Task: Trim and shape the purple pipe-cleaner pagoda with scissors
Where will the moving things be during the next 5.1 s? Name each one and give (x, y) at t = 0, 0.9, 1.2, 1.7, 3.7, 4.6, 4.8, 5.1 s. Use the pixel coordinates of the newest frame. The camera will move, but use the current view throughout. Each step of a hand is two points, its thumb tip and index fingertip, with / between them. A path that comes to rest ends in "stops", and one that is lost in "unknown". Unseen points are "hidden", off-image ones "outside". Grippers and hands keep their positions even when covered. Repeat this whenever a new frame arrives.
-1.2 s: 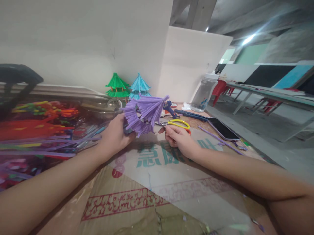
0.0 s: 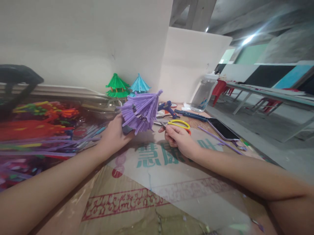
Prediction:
purple pipe-cleaner pagoda: (140, 113) (142, 115) (145, 117) (146, 117) (135, 111) (136, 112) (137, 112) (141, 115)
left hand: (134, 129)/(131, 117) (134, 131)/(131, 116) (133, 132)/(132, 120) (133, 132)/(133, 119) (132, 128)/(132, 127) (141, 130)/(138, 128) (139, 132)/(139, 129) (138, 133)/(139, 123)

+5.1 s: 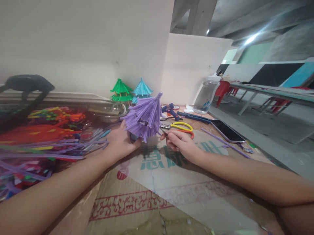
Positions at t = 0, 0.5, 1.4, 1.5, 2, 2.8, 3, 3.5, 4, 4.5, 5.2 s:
left hand: (141, 136)/(142, 126) (139, 137)/(141, 123) (139, 136)/(138, 122) stops

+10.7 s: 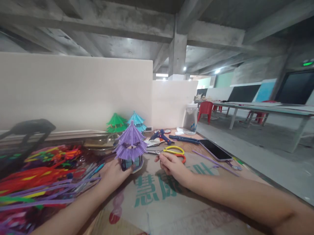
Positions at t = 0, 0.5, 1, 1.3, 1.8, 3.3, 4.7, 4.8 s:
purple pipe-cleaner pagoda: (131, 148) (132, 147) (133, 147) (136, 148) stops
right hand: (158, 153)/(156, 162) (158, 153)/(154, 160) (157, 154)/(155, 160) (158, 155)/(157, 164) (154, 162)/(155, 166) stops

